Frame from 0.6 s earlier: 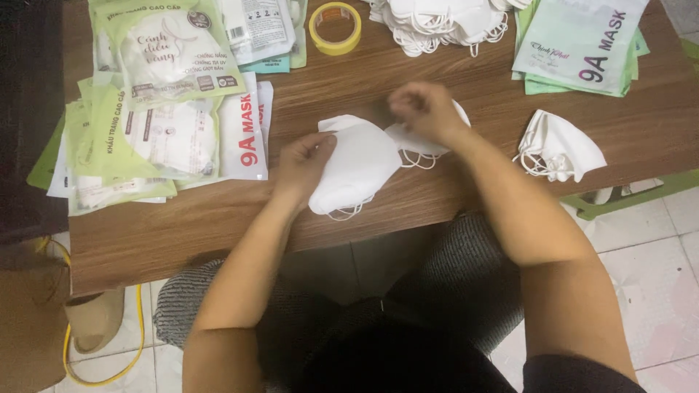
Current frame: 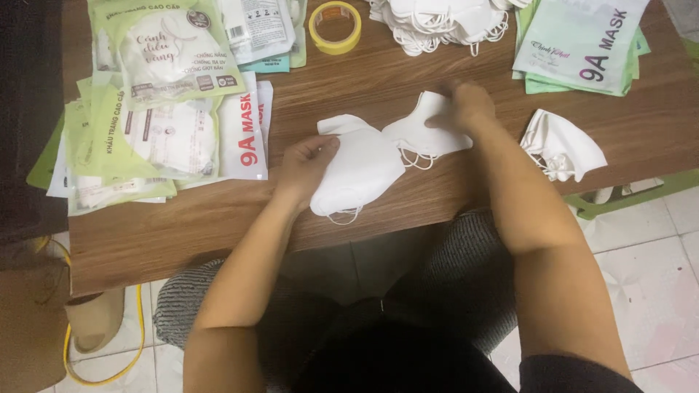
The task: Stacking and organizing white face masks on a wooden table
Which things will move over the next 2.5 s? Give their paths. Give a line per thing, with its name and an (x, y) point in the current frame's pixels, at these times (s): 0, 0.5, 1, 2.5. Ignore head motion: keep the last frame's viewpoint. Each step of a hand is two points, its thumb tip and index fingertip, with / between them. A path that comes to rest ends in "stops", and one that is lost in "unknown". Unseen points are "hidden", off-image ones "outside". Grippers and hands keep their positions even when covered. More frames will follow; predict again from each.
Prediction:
white folded face mask: (428, 127) (432, 127) (415, 146) (361, 169)
small stack of white face masks: (356, 166) (352, 165) (339, 156) (349, 165)
left hand: (334, 142)/(338, 140) (328, 139)/(332, 137) (314, 132)/(318, 124) (335, 141)/(337, 140)
right hand: (428, 123)/(446, 95) (439, 108)/(444, 94) (422, 114)/(420, 104) (428, 122)/(446, 99)

